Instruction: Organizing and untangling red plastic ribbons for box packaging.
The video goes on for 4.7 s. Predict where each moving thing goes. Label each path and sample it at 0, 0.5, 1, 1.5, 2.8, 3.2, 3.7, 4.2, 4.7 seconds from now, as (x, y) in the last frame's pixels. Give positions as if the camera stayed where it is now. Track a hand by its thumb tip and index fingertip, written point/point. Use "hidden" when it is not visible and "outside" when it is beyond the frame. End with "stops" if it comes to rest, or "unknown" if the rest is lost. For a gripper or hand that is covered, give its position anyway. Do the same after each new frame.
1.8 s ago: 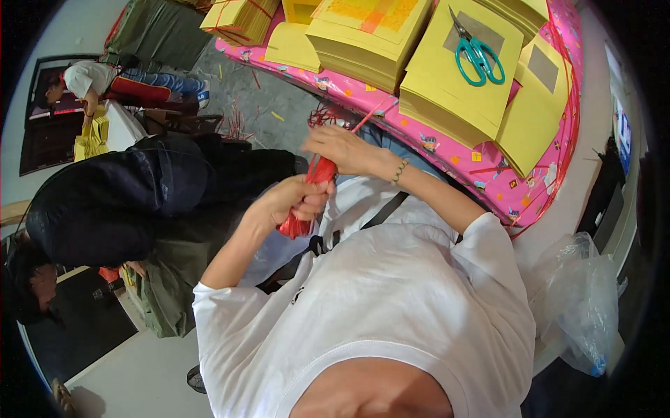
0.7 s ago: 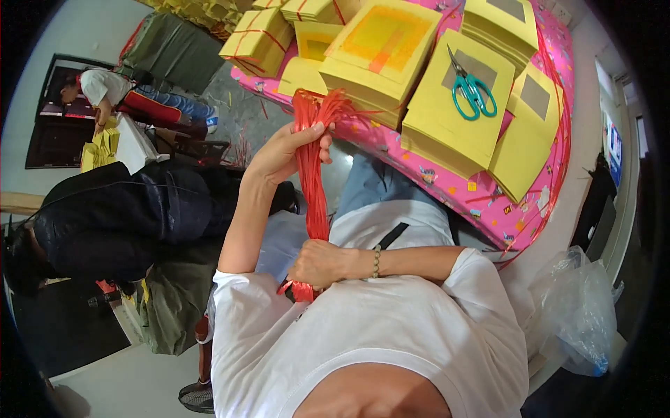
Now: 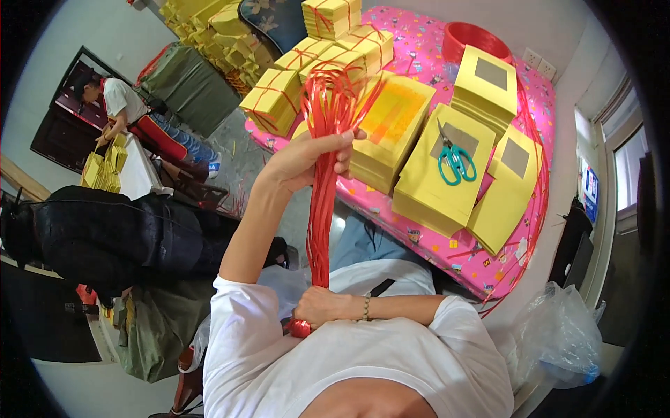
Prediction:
bundle of red plastic ribbons: (323, 188) (305, 171) (309, 150) (332, 146) (279, 55) (201, 158) (296, 270) (326, 279) (312, 268)
left hand: (351, 130)/(362, 140) (332, 124)/(337, 137) (330, 140)/(334, 155) (358, 140)/(354, 124) unknown
right hand: (306, 322)/(311, 314) (316, 302)/(311, 299) (392, 89)/(386, 74) (364, 85)/(341, 83) (308, 95)/(317, 77) (308, 212)/(304, 208) (321, 267)/(319, 258) (295, 318)/(297, 312) (307, 328)/(303, 320)

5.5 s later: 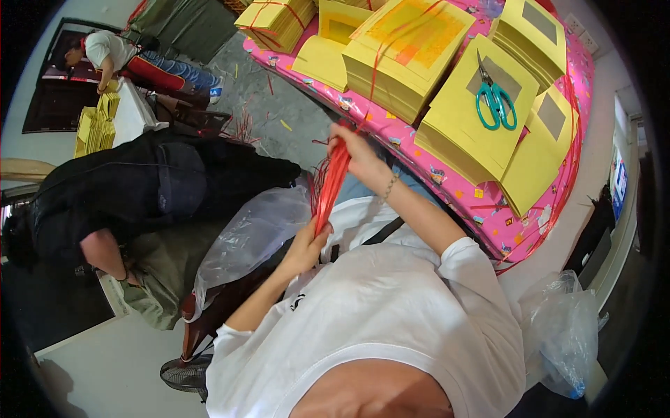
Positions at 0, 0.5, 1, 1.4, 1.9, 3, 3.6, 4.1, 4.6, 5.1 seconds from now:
bundle of red plastic ribbons: (332, 183) (313, 164) (312, 151) (304, 152) (286, 112) (316, 85) (240, 77) (185, 150) (305, 198) (320, 206)
left hand: (328, 229)/(329, 230) (297, 223)/(317, 195) (329, 180)/(347, 149) (304, 180)/(335, 146) (295, 71)/(301, 77) (339, 82)/(333, 61) (234, 21)/(259, 49) unknown
right hand: (332, 128)/(334, 135) (304, 173)/(305, 185) (310, 193)/(307, 190) (308, 197)/(308, 206) (314, 204)/(311, 193) (335, 30)/(306, 27) (300, 109)/(299, 47) (327, 180)/(334, 177) (349, 188)/(348, 179) (335, 215)/(335, 210)

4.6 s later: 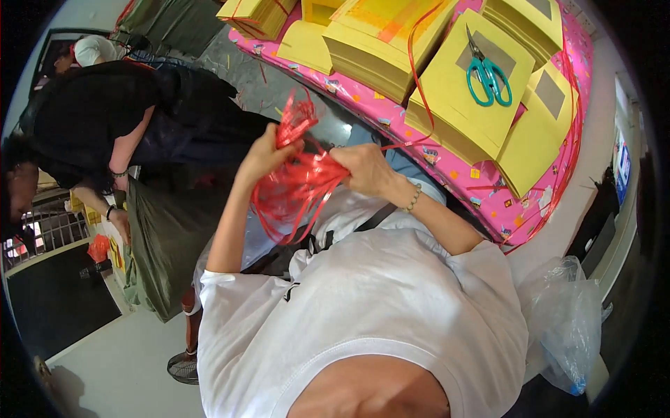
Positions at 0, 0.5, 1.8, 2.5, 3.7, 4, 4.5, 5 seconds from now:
bundle of red plastic ribbons: (296, 183) (311, 190) (317, 205) (307, 146) (344, 129) (353, 122) (334, 143) (329, 121)
left hand: (297, 146)/(282, 135) (316, 168)/(320, 150) (346, 146)/(346, 149) (313, 136)/(314, 137) (319, 231)/(315, 220) (328, 242)/(333, 217) (323, 145)/(384, 145) (349, 82)/(359, 98)
right hand: (340, 171)/(338, 162) (327, 199)/(327, 194) (297, 255)/(300, 249) (307, 170)/(312, 156) (328, 104)/(326, 131) (338, 111)/(339, 145) (316, 172)/(324, 196) (328, 166)/(327, 184)

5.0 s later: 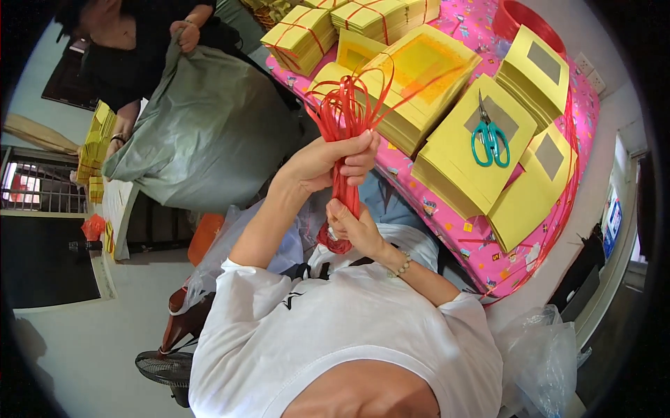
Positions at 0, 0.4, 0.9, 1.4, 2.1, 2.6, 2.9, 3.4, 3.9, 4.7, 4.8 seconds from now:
bundle of red plastic ribbons: (344, 162) (333, 167) (327, 170) (331, 144) (269, 117) (195, 162) (181, 187) (202, 205) (172, 208) (303, 236) (313, 237)
left hand: (368, 132)/(374, 147) (361, 149)/(366, 167) (354, 169)/(361, 188) (357, 152)/(357, 135) (269, 93)/(292, 107) (95, 108)/(101, 119) (56, 158)/(56, 177) (54, 264)/(44, 243) (50, 252)/(51, 237) (331, 202)/(336, 230) (346, 216)/(351, 237)
right hand: (336, 202)/(333, 218) (395, 170)/(405, 149) (407, 113)/(402, 99) (347, 104)/(342, 96) (317, 169)/(304, 130) (294, 182)/(291, 160) (294, 199)/(291, 180) (344, 164)/(344, 153) (341, 203)/(339, 195) (296, 246)/(299, 242) (291, 255)/(295, 250)

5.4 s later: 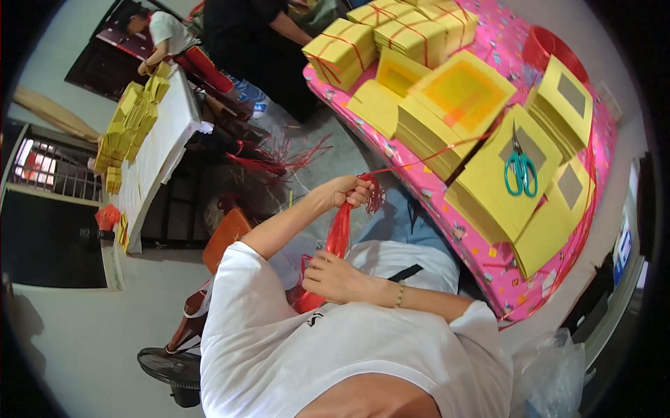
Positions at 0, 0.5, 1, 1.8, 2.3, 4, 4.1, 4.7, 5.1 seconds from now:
bundle of red plastic ribbons: (335, 238) (355, 196) (359, 234) (360, 208) (346, 183) (329, 154) (308, 150) (236, 207) (227, 260)
left hand: (368, 184)/(370, 186) (365, 207)/(363, 210) (342, 270)/(343, 269) (377, 192)/(381, 196) (367, 154)/(370, 160) (365, 155)/(371, 165) (342, 135)/(355, 151) (147, 152)/(163, 162) (54, 254)/(67, 266)
right hand: (322, 291)/(316, 284) (357, 179)/(352, 186) (394, 169)/(392, 177) (356, 223)/(356, 238) (343, 248)/(345, 260) (403, 144)/(384, 115) (376, 181)/(382, 133) (353, 245)/(354, 232) (351, 237)/(354, 228)

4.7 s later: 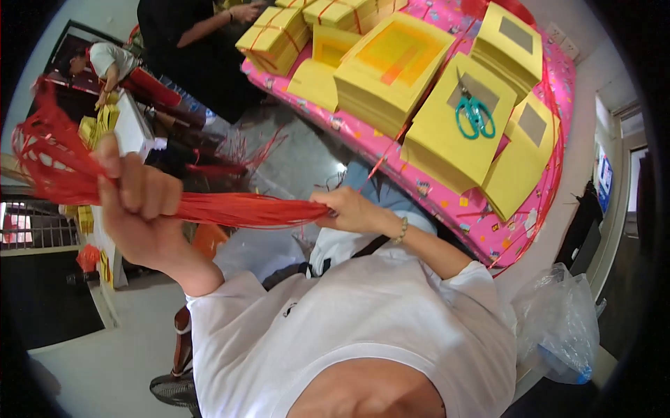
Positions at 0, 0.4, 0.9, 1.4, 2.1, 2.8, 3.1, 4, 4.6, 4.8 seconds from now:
bundle of red plastic ribbons: (188, 206) (189, 259) (219, 227) (287, 241) (310, 239) (297, 186) (321, 207) (321, 189) (318, 188) (313, 184)
left hand: (95, 166)/(110, 173) (37, 288)/(50, 296) (136, 192)/(141, 189) (296, 221)/(288, 198) (328, 178)/(330, 183) (307, 183)/(309, 183) (321, 235)/(322, 238) (294, 265)/(299, 238) (311, 205)/(351, 183) (317, 170)/(335, 172)
right hand: (317, 224)/(316, 211) (314, 217)/(314, 207) (344, 200)/(344, 193) (305, 239)/(304, 230) (282, 284)/(284, 277) (313, 183)/(308, 185) (329, 155)/(329, 161) (312, 191)/(317, 210) (311, 216)/(317, 237) (314, 217)/(319, 236)

